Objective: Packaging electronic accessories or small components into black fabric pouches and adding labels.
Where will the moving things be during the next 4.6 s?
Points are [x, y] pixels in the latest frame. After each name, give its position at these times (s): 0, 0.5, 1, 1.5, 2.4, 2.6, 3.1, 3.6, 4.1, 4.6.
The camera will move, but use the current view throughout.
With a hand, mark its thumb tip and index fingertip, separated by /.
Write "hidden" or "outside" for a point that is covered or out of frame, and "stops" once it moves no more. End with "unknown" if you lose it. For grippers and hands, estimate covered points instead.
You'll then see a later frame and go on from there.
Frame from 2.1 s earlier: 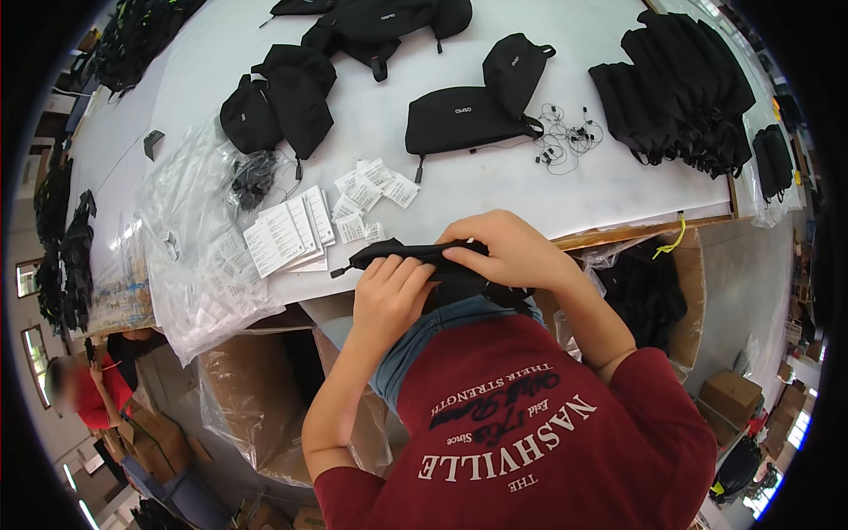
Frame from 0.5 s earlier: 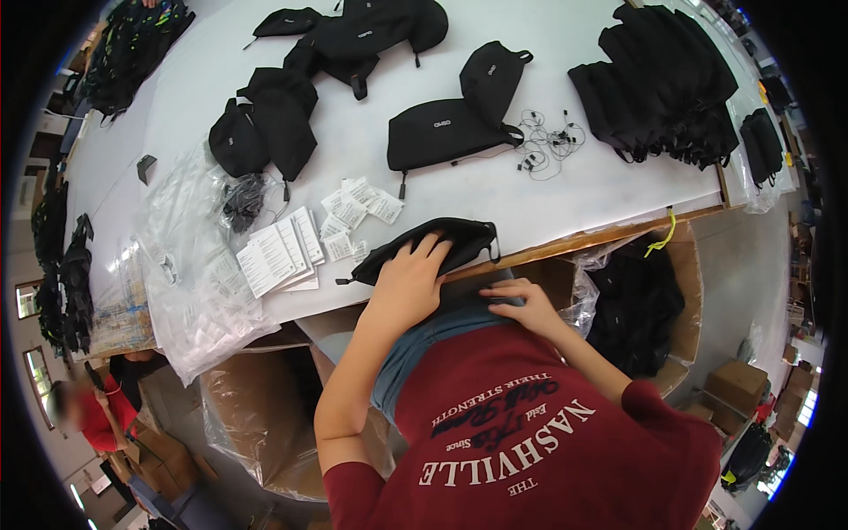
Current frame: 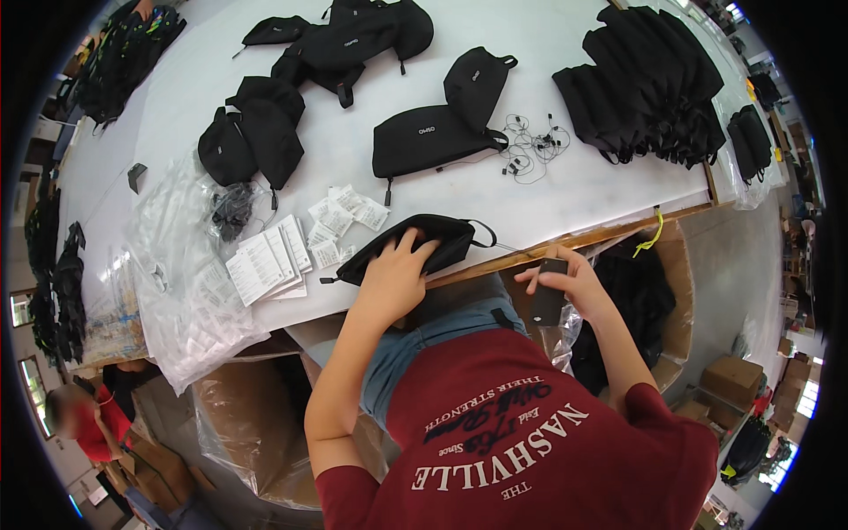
black zippered fabric pouch: [411, 244] [409, 244] [412, 244] [406, 252] [404, 253] [407, 245] [402, 250] [408, 244] [348, 279] [340, 286]
black and white hang tag: [549, 291] [580, 204] [492, 151] [412, 229] hidden hidden hidden hidden hidden hidden
left hand: [419, 276]/[435, 242] [413, 273]/[433, 244] [418, 276]/[434, 246] [399, 278]/[397, 262] [411, 282]/[411, 269] [413, 270]/[414, 257] [325, 250]/[318, 237] [399, 251]/[382, 228] [379, 304]/[355, 271] [358, 299]/[339, 276]
right hand: [538, 282]/[539, 278] [582, 215]/[579, 217] [503, 147]/[497, 166] [437, 227]/[440, 218] [444, 279]/[446, 252] [448, 267]/[450, 251] [449, 258]/[454, 246] [447, 253]/[455, 242] [412, 295]/[407, 284] [415, 269]/[415, 271]

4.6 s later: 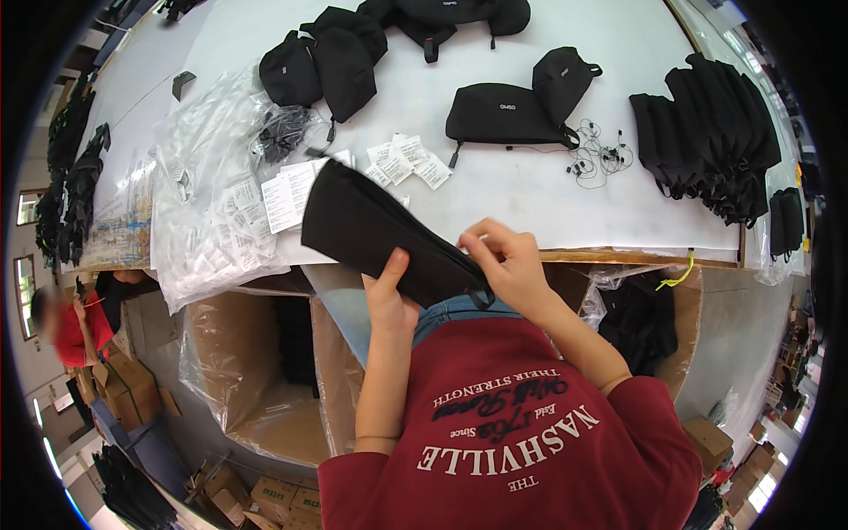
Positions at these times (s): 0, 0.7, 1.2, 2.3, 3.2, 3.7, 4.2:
black zippered fabric pouch: [384, 235] [454, 247] [404, 235] [359, 228] [360, 233] [355, 250] [352, 251]
left hand: [402, 253]/[384, 225] [467, 268]/[459, 237] [392, 226]/[414, 227] [350, 236]/[358, 220] [339, 241]/[350, 224] [331, 251]/[347, 231] [331, 260]/[341, 232]
right hand: [468, 237]/[466, 239] [498, 191]/[505, 179] [457, 298]/[458, 288] [469, 293]/[473, 285] [474, 284]/[476, 278] [467, 305]/[469, 295] [470, 298]/[467, 290]

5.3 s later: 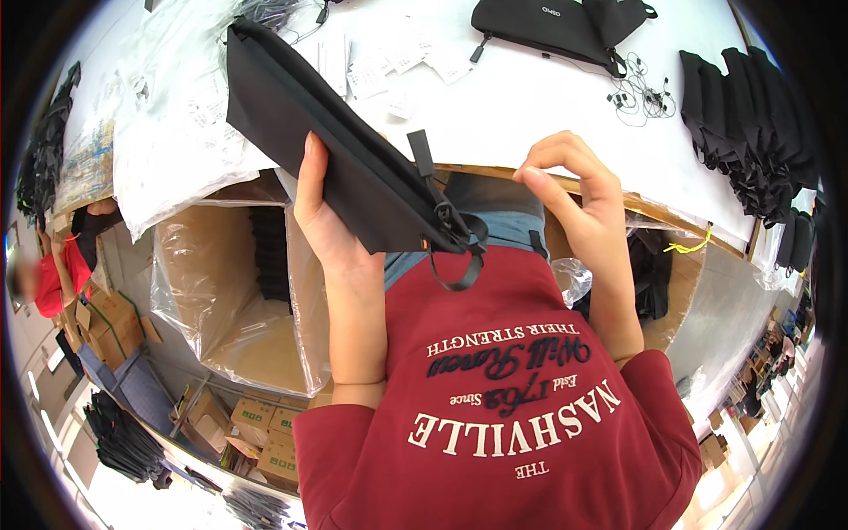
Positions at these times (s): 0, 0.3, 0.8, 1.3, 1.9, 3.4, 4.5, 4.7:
black zippered fabric pouch: [338, 146] [349, 137] [346, 130] [344, 129] [350, 130] [295, 148] [155, 207] [153, 130]
left hand: [305, 146]/[328, 118] [307, 136]/[340, 116] [313, 141]/[336, 113] [315, 143]/[331, 116] [319, 145]/[335, 117] [259, 148]/[284, 126] [141, 218]/[145, 180] [132, 134]/[149, 122]
right hand: [528, 180]/[532, 177] [529, 190]/[529, 184] [490, 227]/[492, 212] [491, 222]/[491, 212] [489, 224]/[489, 217] [504, 185]/[498, 195] [519, 171]/[517, 180] [523, 176]/[522, 186]

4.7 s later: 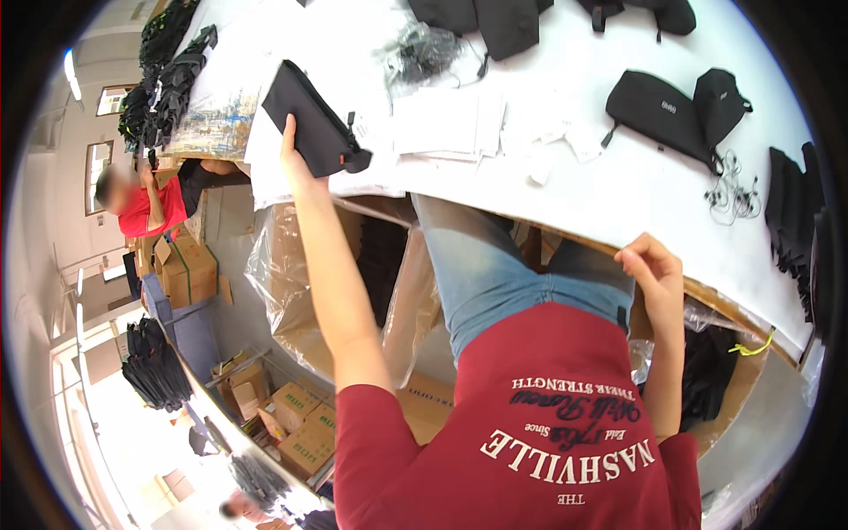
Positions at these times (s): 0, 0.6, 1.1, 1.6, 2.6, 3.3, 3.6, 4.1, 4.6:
black zippered fabric pouch: [311, 122] [295, 111] stops
black and white hang tag: hidden hidden hidden [411, 118] [415, 122] [430, 119] [546, 205] [562, 231] [586, 238]
thin black tag string: hidden hidden hidden hidden [704, 198] [773, 210] [629, 219] [597, 231] [621, 233]
left hand: [284, 117]/[301, 112] [289, 90]/[258, 97] [536, 136]/[522, 102] [417, 126]/[380, 101] [422, 131]/[383, 119] [430, 114]/[400, 102] [570, 215]/[547, 178] [576, 232]/[569, 223] [592, 263]/[605, 238]
right hand: [625, 254]/[622, 263] [658, 217]/[655, 222] [642, 220]/[641, 212] [703, 182]/[703, 180] [705, 198]/[709, 200] [794, 183]/[799, 162] [645, 215]/[656, 166] [604, 230]/[613, 175] [619, 237]/[621, 230]

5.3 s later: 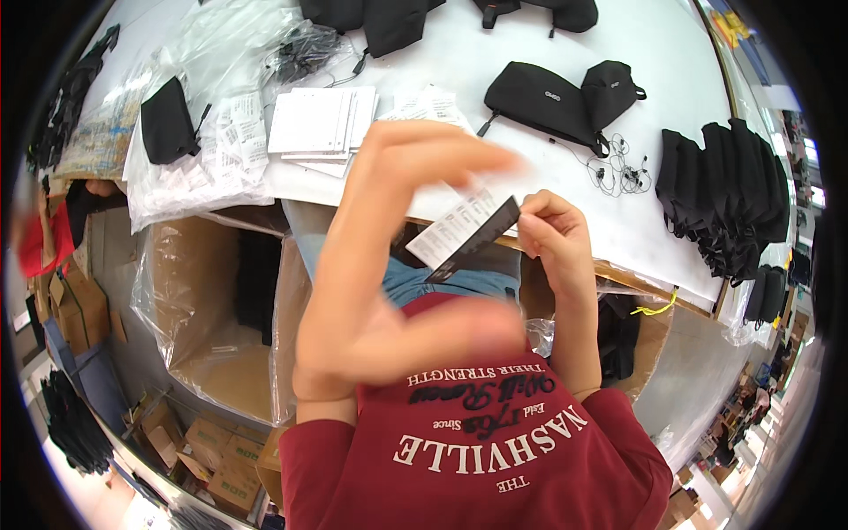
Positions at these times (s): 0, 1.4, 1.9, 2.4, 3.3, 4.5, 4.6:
black and white hang tag: [464, 236] [453, 253] [461, 280] [456, 272] [472, 264] [550, 251] [551, 255]
thin black tag string: [518, 212] [508, 249] [532, 278] [515, 268] [506, 251] [568, 231] [571, 233]
left hand: [527, 296]/[491, 194] [467, 262]/[458, 244] [476, 298]/[467, 277] [469, 285]/[461, 267] [460, 262]/[470, 241] [590, 150]/[599, 141] [573, 158]/[584, 150]
right hand: [527, 215]/[525, 215] [537, 193]/[483, 208] [584, 201]/[530, 252] [529, 252]/[506, 259] [492, 261]/[497, 244] [567, 248]/[559, 253] [571, 248]/[561, 254]

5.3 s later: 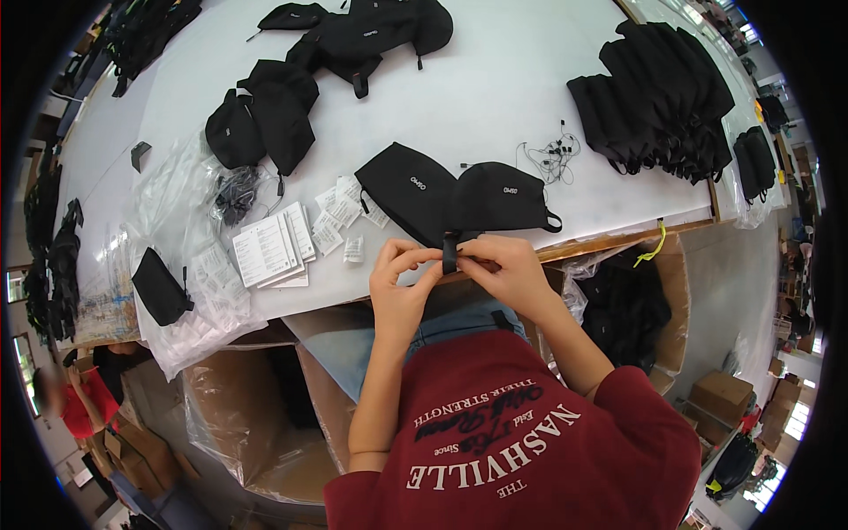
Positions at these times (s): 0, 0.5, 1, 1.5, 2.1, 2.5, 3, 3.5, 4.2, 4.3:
black and white hang tag: hidden hidden [462, 278] [434, 297] [431, 300] [427, 301] [450, 286] [450, 292] hidden hidden
black zippered fabric pouch: [411, 192] [408, 194] [401, 199] stops
black zippered fabric pouch: [500, 197] [500, 197] [500, 197] [500, 197] [500, 197] [500, 197] [500, 197] [500, 197] [486, 209] [484, 204]
thin black tag string: [449, 254] [450, 259] [434, 259] [428, 282] [425, 285] [424, 283] [440, 265] [443, 270] hidden hidden
left hand: [439, 266]/[437, 256] [436, 270]/[436, 255] [391, 262]/[390, 259] [404, 274]/[408, 271] [405, 282]/[414, 285] [405, 280]/[414, 282] [428, 268]/[428, 266] [434, 274]/[430, 270] [475, 320]/[467, 318] [477, 321]/[469, 317]
right hand: [459, 260]/[460, 256] [459, 272]/[459, 266] [481, 252]/[482, 243] [444, 295]/[443, 284] [440, 283]/[439, 275] [434, 286]/[435, 279] [449, 269]/[448, 266] [452, 277]/[454, 273] [416, 245]/[419, 218] [413, 248]/[417, 219]

